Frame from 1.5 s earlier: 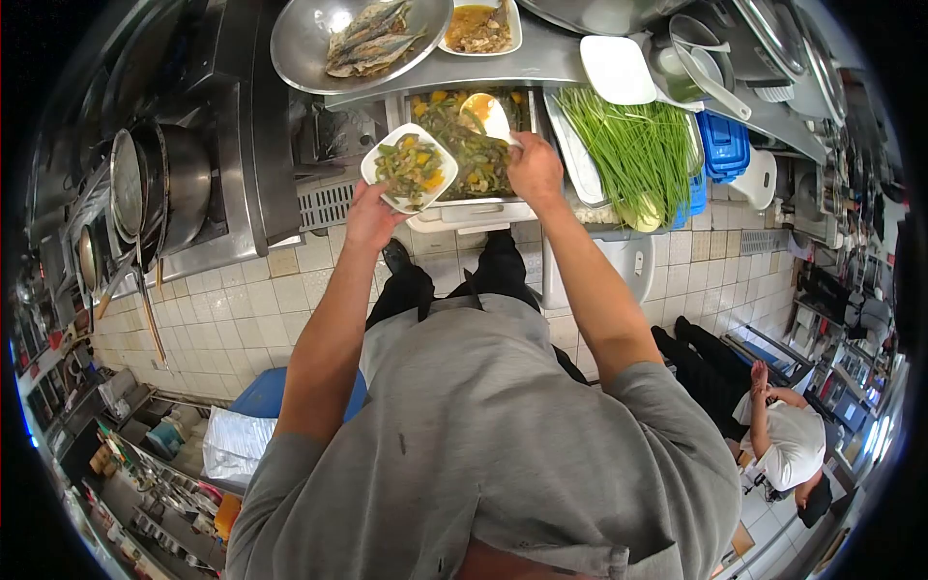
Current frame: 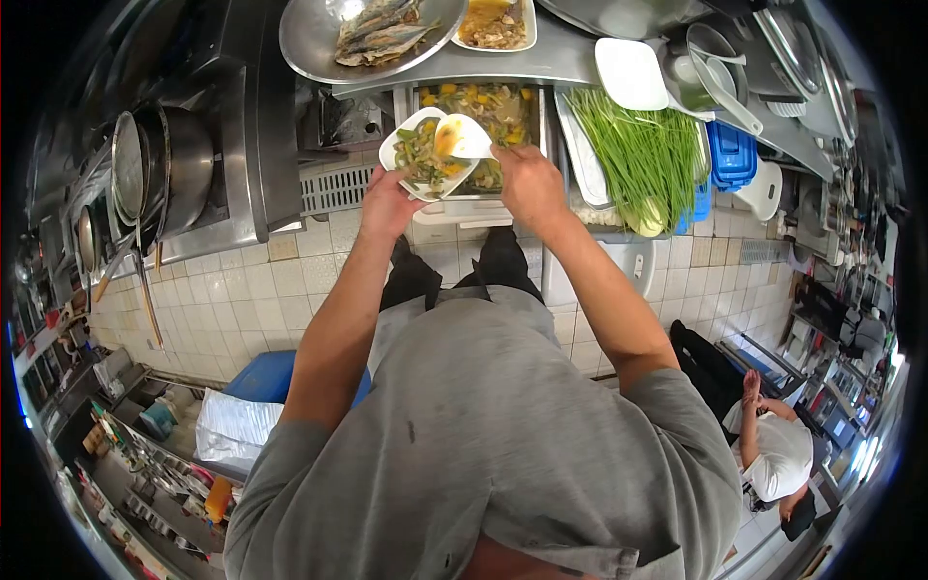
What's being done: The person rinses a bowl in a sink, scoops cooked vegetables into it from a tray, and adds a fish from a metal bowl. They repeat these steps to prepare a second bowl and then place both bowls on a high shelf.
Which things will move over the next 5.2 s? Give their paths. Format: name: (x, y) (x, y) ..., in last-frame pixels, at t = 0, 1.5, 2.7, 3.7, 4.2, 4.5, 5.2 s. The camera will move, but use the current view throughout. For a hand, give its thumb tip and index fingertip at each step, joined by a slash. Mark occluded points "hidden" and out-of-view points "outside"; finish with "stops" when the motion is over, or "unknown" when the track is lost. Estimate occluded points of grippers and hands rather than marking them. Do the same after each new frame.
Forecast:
white square bowl: (429, 154) (426, 150) (416, 159) (427, 156) (417, 162) (376, 182) (301, 204)
white plastic ladle: (468, 139) (515, 117) (515, 123) (476, 139) (523, 130) (510, 154) (515, 167)
left hand: (404, 167)/(401, 150) (400, 165)/(395, 147) (391, 176)/(388, 153) (405, 169)/(400, 152) (390, 181)/(386, 158) (354, 205)/(349, 180) (290, 233)/(285, 208)
right hand: (513, 164)/(502, 145) (528, 143)/(524, 130) (528, 153)/(525, 149) (517, 162)/(505, 144) (542, 165)/(540, 144) (535, 183)/(530, 165) (391, 36)/(393, 23)

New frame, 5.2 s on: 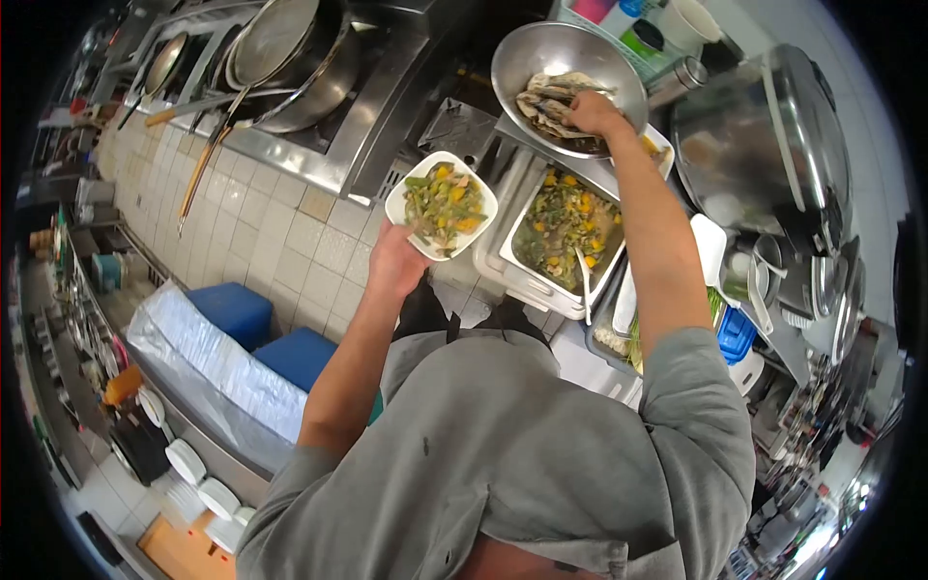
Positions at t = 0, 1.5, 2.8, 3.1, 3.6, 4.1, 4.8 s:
white square bowl: (441, 204) (581, 250) (681, 242) (677, 221) stops
white square bowl: (708, 246) (708, 246) (374, 220) (391, 209) (370, 191) (388, 215) (489, 226)
white plastic ladle: (584, 273) (584, 273) (584, 273) (584, 273) (584, 270) (609, 231) (582, 230)
fried fish: (567, 110) (556, 248) (674, 231) (669, 205) stops
left hand: (413, 221)/(414, 194) (548, 248)/(550, 217) (362, 244)/(357, 223) (372, 234)/(369, 212) (348, 213)/(341, 186) (370, 238)/(366, 215) (481, 248)/(492, 240)
right hand: (568, 117)/(572, 105) (611, 271)/(609, 250) (684, 270)/(680, 266) (679, 249)/(678, 242) (602, 286)/(606, 287) (616, 265)/(622, 252) (599, 253)/(597, 248)

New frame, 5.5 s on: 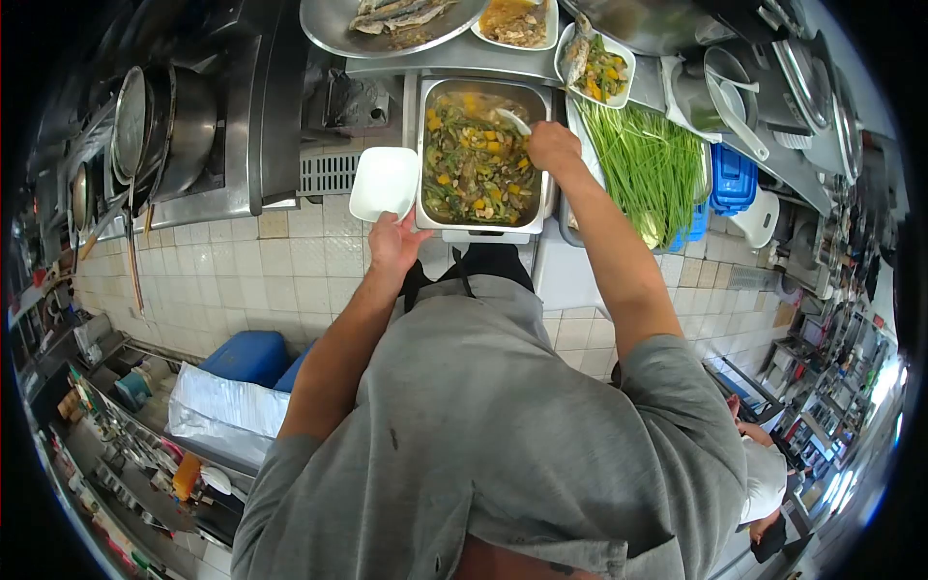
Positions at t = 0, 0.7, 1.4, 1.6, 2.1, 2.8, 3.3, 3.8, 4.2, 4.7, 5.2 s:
white square bowl: (384, 184) (383, 172) (344, 202) (346, 197) (352, 200) (330, 200) (397, 165) (445, 180) (426, 187) (426, 185) (415, 167)
white plastic ladle: (515, 122) (536, 134) (532, 168) (524, 198) (497, 183) (511, 172) (518, 163) (499, 153) (536, 109) (527, 134) (524, 143)
left hand: (396, 209)/(401, 192) (388, 195)/(397, 181) (352, 223)/(356, 207) (350, 222)/(351, 202) (347, 222)/(342, 199) (314, 221)/(300, 199) (369, 185)/(368, 169) (415, 196)/(422, 178) (400, 209)/(403, 189) (401, 208)/(404, 190) (390, 195)/(394, 179)
right hand: (538, 136)/(538, 136) (563, 162)/(560, 160) (557, 193)/(554, 185) (551, 212)/(547, 210) (512, 194)/(516, 193) (518, 181)/(518, 169) (544, 181)/(544, 167) (542, 175)/(535, 163) (558, 121)/(558, 118) (549, 144)/(539, 134) (546, 150)/(537, 142)

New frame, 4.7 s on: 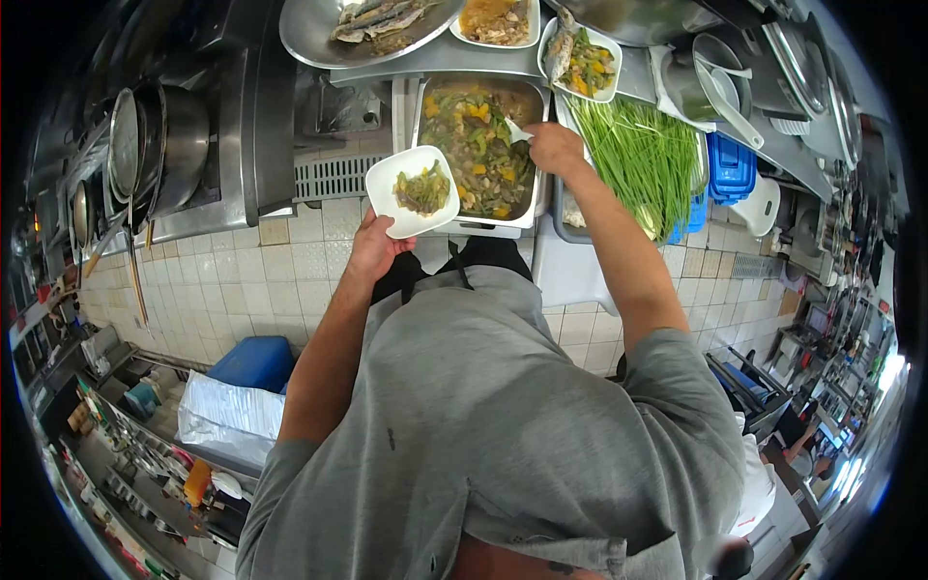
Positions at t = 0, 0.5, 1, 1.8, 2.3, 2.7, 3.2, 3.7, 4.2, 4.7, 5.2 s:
white square bowl: (412, 191) (396, 174) (424, 151) (377, 169) (392, 170) (392, 173) (382, 166) (453, 160) (405, 163) (378, 176) (388, 166)
white plastic ladle: (516, 132) (515, 141) (521, 140) (533, 126) (496, 93) (503, 117) (513, 127) (479, 134) (527, 133) (515, 141) (507, 184)
left hand: (391, 213)/(395, 195) (380, 201)/(384, 185) (401, 177)/(406, 159) (364, 198)/(366, 179) (385, 200)/(382, 183) (386, 202)/(382, 184) (369, 195)/(369, 176) (429, 183)/(432, 163) (388, 194)/(389, 172) (369, 208)/(366, 187) (378, 196)/(376, 176)
right hand: (537, 142)/(528, 132) (535, 148)/(526, 140) (546, 148)/(536, 138) (560, 146)/(558, 140) (524, 102)/(523, 99) (530, 120)/(520, 114) (543, 135)/(532, 128) (533, 149)/(520, 134) (561, 143)/(556, 136) (545, 146)/(547, 144) (527, 188)/(528, 188)

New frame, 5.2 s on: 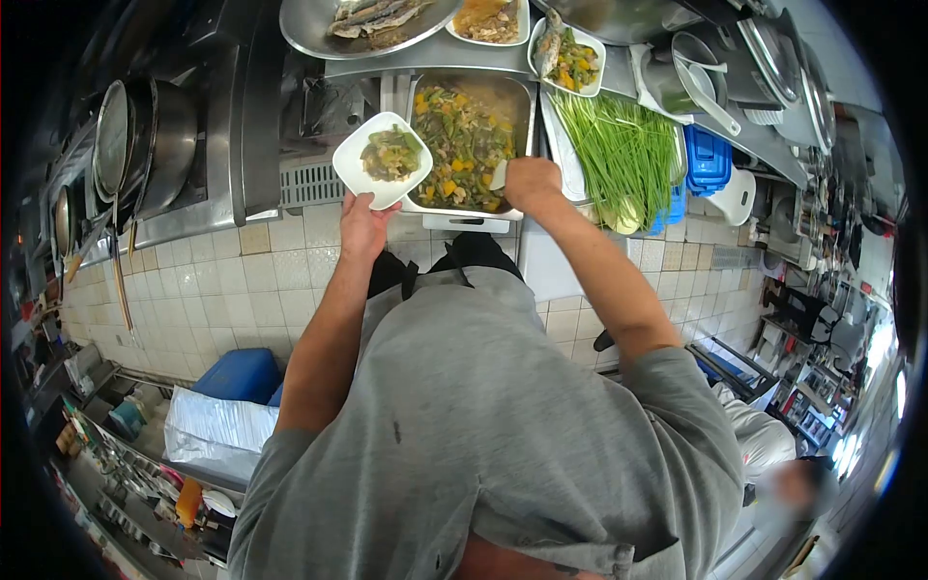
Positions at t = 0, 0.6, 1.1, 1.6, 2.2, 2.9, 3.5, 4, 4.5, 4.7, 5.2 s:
white square bowl: (381, 159) (382, 159) (371, 167) (403, 164) (443, 158) (377, 163) (379, 161) (382, 164) (380, 163) (376, 165) (439, 155)
white plastic ladle: (499, 175) (491, 160) (495, 158) (504, 152) (466, 130) (496, 145) (486, 194) (484, 162) (484, 151) stops
left hand: (372, 190)/(369, 170) (374, 190)/(371, 172) (365, 198)/(362, 181) (383, 188)/(385, 169) (419, 179)/(423, 157) (368, 194)/(365, 174) (368, 191)/(365, 174) (372, 192)/(370, 175) (367, 192)/(366, 173) (363, 192)/(362, 172) (416, 177)/(420, 158)
right hand: (519, 179)/(519, 179) (505, 177)/(506, 175) (510, 170)/(511, 160) (528, 169)/(525, 155) (514, 148)/(508, 139) (518, 151)/(519, 151) (515, 196)/(514, 197) (499, 174)/(500, 172) (492, 159)/(494, 149) (496, 159)/(496, 147) (505, 158)/(500, 144)

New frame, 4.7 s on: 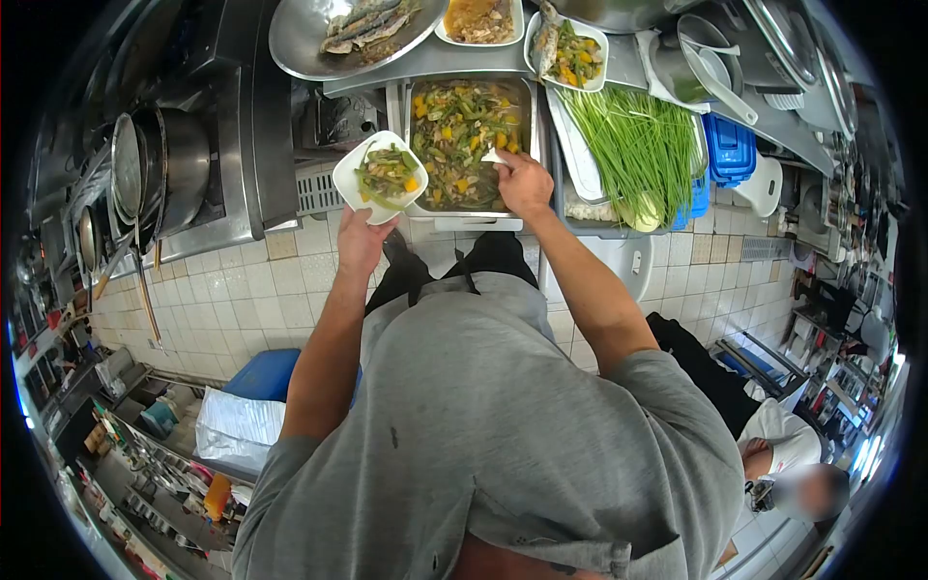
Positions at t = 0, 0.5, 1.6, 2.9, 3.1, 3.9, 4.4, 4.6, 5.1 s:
white square bowl: (380, 177) (441, 163) (455, 156) (334, 185) (340, 186) (365, 179) (388, 171) (412, 166) (382, 170)
white plastic ladle: (490, 155) (483, 156) (468, 143) (497, 158) (486, 152) (481, 155) (468, 150) (444, 159) (491, 160)
left hand: (368, 205)/(367, 184) (419, 187)/(423, 167) (431, 181)/(437, 155) (327, 217)/(325, 193) (330, 218)/(328, 195) (350, 209)/(348, 185) (369, 198)/(369, 177) (389, 190)/(389, 170) (365, 198)/(366, 178)
right hand: (501, 163)/(501, 150) (505, 164)/(500, 149) (521, 177)/(503, 149) (513, 178)/(517, 171) (502, 180)/(509, 173) (497, 176)/(497, 170) (500, 180)/(493, 163) (493, 183)/(480, 164) (507, 177)/(509, 173)

